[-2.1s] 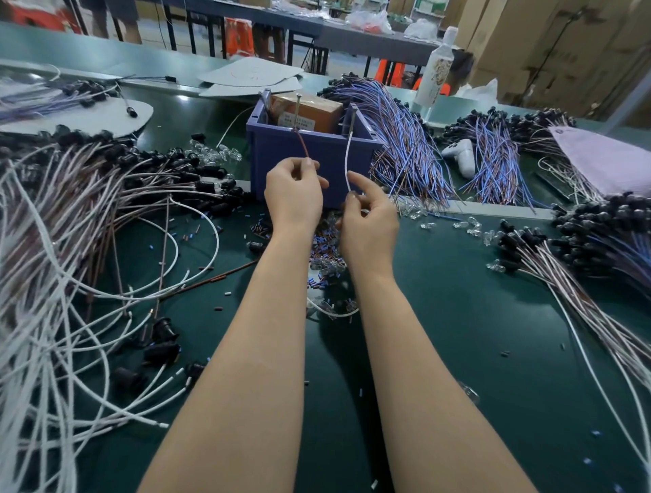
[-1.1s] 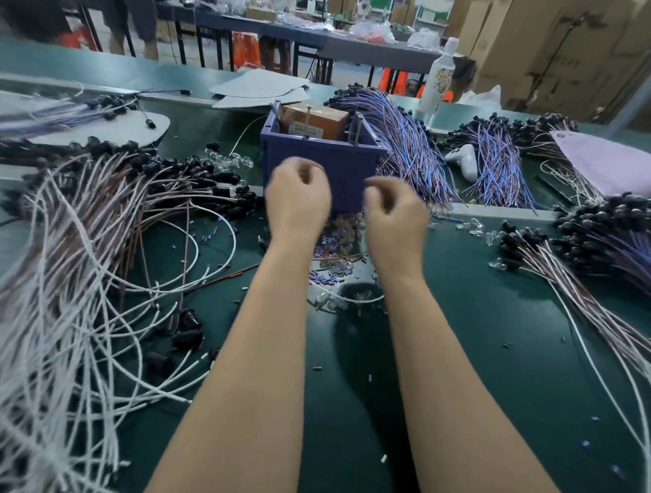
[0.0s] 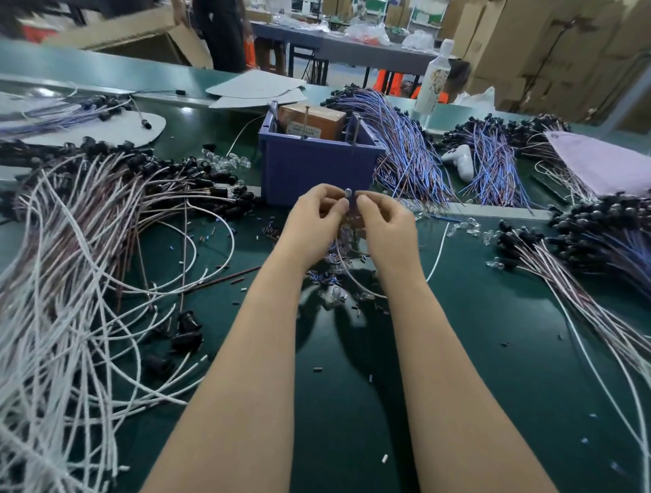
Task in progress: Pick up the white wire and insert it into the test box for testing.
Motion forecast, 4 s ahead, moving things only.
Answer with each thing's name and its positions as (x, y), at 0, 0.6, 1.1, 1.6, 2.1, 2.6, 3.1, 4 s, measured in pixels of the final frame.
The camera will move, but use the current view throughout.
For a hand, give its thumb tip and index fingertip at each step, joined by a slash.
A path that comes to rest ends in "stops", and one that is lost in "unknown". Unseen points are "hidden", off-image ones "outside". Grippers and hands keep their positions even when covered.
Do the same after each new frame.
white and brown wire with black socket: (358, 284) (355, 291) (343, 276) (383, 273) (359, 246) (359, 243) (354, 253) (354, 202)
small clear bulb: (349, 193) (359, 207) (371, 215) hidden hidden hidden hidden hidden
small clear bulb: hidden hidden (293, 306) (285, 304) (363, 198) (355, 197) (366, 196) hidden
left hand: (345, 198)/(349, 197) (356, 213)/(358, 211) (328, 174)/(328, 171) (304, 186)/(305, 176) (333, 205)/(341, 193) (344, 206)/(359, 193) (359, 201)/(363, 193) (342, 184)/(374, 261)
right hand: (357, 199)/(350, 197) (360, 204)/(353, 209) (373, 222)/(367, 219) (277, 307)/(304, 294) (366, 196)/(355, 186) (363, 195)/(355, 192) (373, 189)/(365, 182) (438, 131)/(434, 118)

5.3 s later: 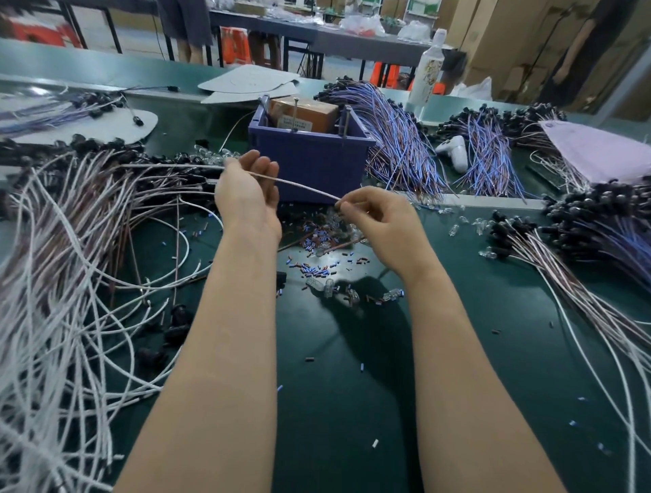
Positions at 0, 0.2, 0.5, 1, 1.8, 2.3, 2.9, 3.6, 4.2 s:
white and brown wire with black socket: (290, 183) (301, 201) (322, 240) (332, 271) (325, 264) stops
left hand: (234, 163)/(260, 154) (184, 178)/(229, 164) (278, 151)/(298, 172) (314, 178)/(328, 190) (281, 165)/(287, 160) (277, 168)/(282, 158) (286, 164)/(293, 152) stops
right hand: (342, 202)/(336, 208) (384, 170)/(357, 220) (422, 174)/(389, 206) (358, 176)/(343, 218) (362, 182)/(357, 160) (357, 183)/(349, 160) (354, 183)/(345, 161) (354, 177)/(345, 157) (354, 178)/(344, 158)

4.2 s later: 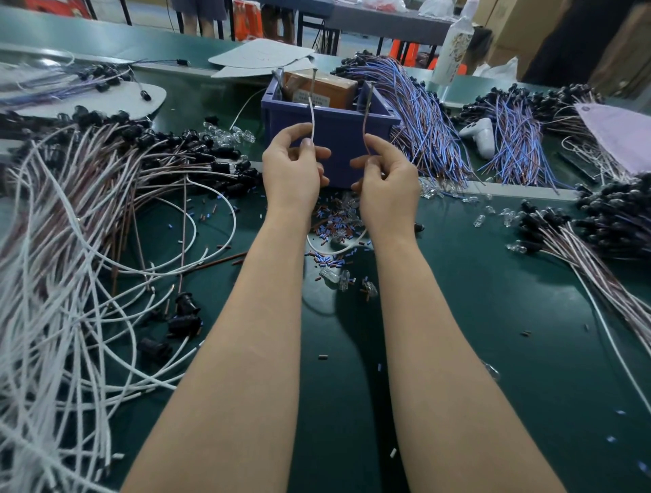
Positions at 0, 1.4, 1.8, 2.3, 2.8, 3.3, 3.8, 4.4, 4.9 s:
white and brown wire with black socket: (336, 252) (300, 269) (323, 185) (308, 228) (292, 234) (289, 230) (281, 237) (286, 237) (287, 235)
small clear bulb: hidden hidden hidden (366, 193) (386, 194) hidden hidden hidden hidden
small clear bulb: hidden hidden (370, 291) (370, 291) (370, 291) (369, 292) (363, 204) (356, 193) (355, 191)
left hand: (303, 143)/(312, 129) (276, 147)/(292, 158) (348, 122)/(328, 96) (364, 192)/(362, 196) (349, 198)/(342, 210) (338, 176)/(337, 171) (339, 207)/(338, 192) (351, 205)/(355, 199) (349, 195)/(358, 197)
right hand: (375, 160)/(364, 138) (366, 217)/(351, 196) (352, 184)/(344, 175) (365, 174)/(358, 204) (389, 172)/(383, 209) (352, 283)/(380, 283) (367, 212)/(362, 211) (359, 190)/(354, 186) (359, 189)/(351, 187)

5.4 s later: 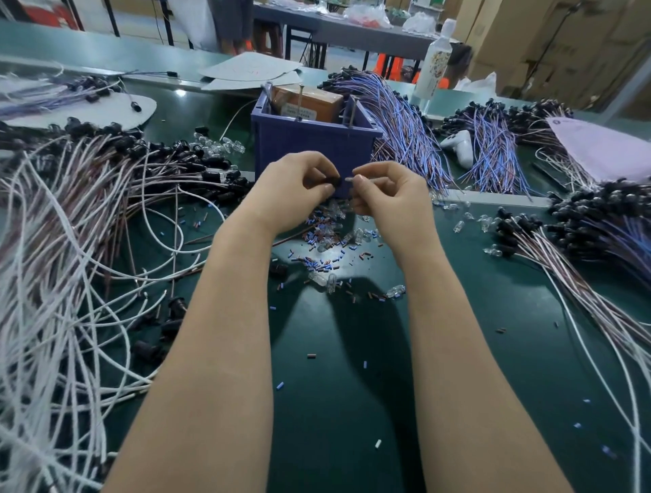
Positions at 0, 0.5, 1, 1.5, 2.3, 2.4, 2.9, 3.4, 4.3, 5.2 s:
white and brown wire with black socket: (280, 240) (280, 242) (284, 239) (288, 232) (297, 164) (322, 166) (320, 179) (333, 162) (378, 245) (336, 261)
small clear bulb: (351, 180) (348, 163) (348, 172) (356, 176) hidden hidden hidden hidden hidden hidden
left hand: (333, 188)/(341, 181) (321, 173)/(337, 163) (332, 180)/(349, 173) (345, 179)/(352, 182) (328, 158)/(347, 168) (282, 143)/(299, 143) (280, 144)/(305, 151) (343, 170)/(353, 179) (342, 190)/(352, 209) (282, 147)/(285, 143)
right hand: (359, 181)/(354, 177) (356, 167)/(353, 157) (351, 169)/(347, 168) (358, 169)/(361, 174) (396, 189)/(391, 194) (415, 190)/(409, 200) (327, 195)/(334, 183) (343, 188)/(335, 211) (438, 174)/(418, 169) (350, 181)/(345, 166)

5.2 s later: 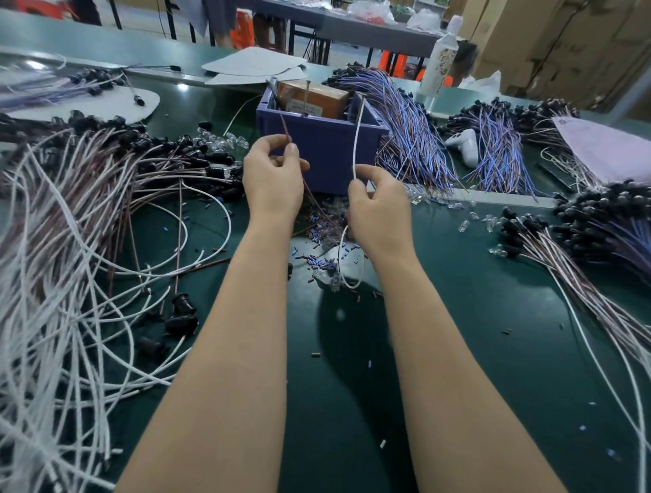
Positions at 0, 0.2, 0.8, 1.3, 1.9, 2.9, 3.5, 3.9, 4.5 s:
white and brown wire with black socket: (341, 259) (341, 260) (340, 260) (343, 259) (331, 264) (313, 258) (313, 259) (313, 259) (345, 262)
left hand: (288, 143)/(291, 139) (296, 145)/(301, 135) (298, 144)/(295, 123) (298, 145)/(293, 125) (294, 152)/(290, 137) (302, 142)/(301, 119) (303, 143)/(303, 120) (305, 141)/(303, 120) (330, 198)/(319, 207)
right hand: (357, 179)/(351, 163) (347, 182)/(341, 169) (342, 190)/(326, 183) (391, 164)/(382, 162) (391, 204)/(385, 183) (372, 184)/(368, 163) (376, 186)/(367, 164) (378, 187)/(369, 166) (367, 225)/(343, 216)

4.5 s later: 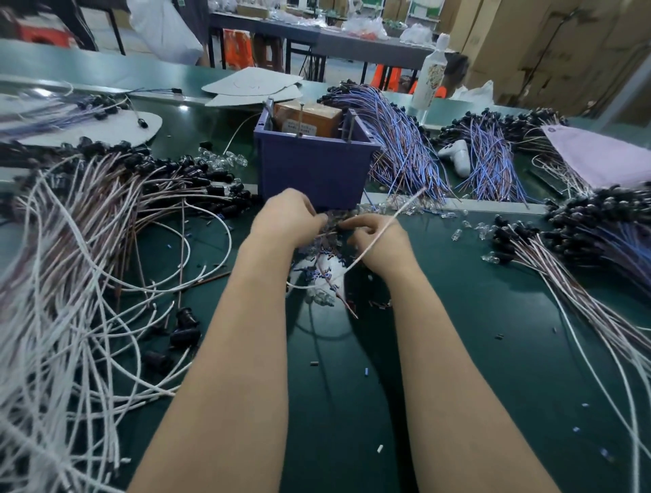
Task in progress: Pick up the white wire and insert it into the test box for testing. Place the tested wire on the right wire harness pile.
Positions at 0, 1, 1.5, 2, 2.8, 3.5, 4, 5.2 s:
white and brown wire with black socket: (341, 272) outside (630, 301) (490, 248) stops
white and brown wire with black socket: hidden hidden hidden hidden (179, 199) (245, 265) (268, 218) (371, 195)
left hand: (326, 212)/(315, 221) (510, 136)/(524, 138) (545, 265)/(534, 263) (482, 172)/(489, 172) (119, 173)/(118, 167) (183, 168)/(191, 184) (257, 145)/(277, 184) (364, 193)/(374, 210)
right hand: (362, 236)/(339, 228) (568, 224)/(562, 230) (618, 322)/(611, 307) (481, 207)/(476, 209) (189, 199)/(183, 194) (223, 209)/(207, 204) (300, 140)/(295, 129) (434, 192)/(418, 196)

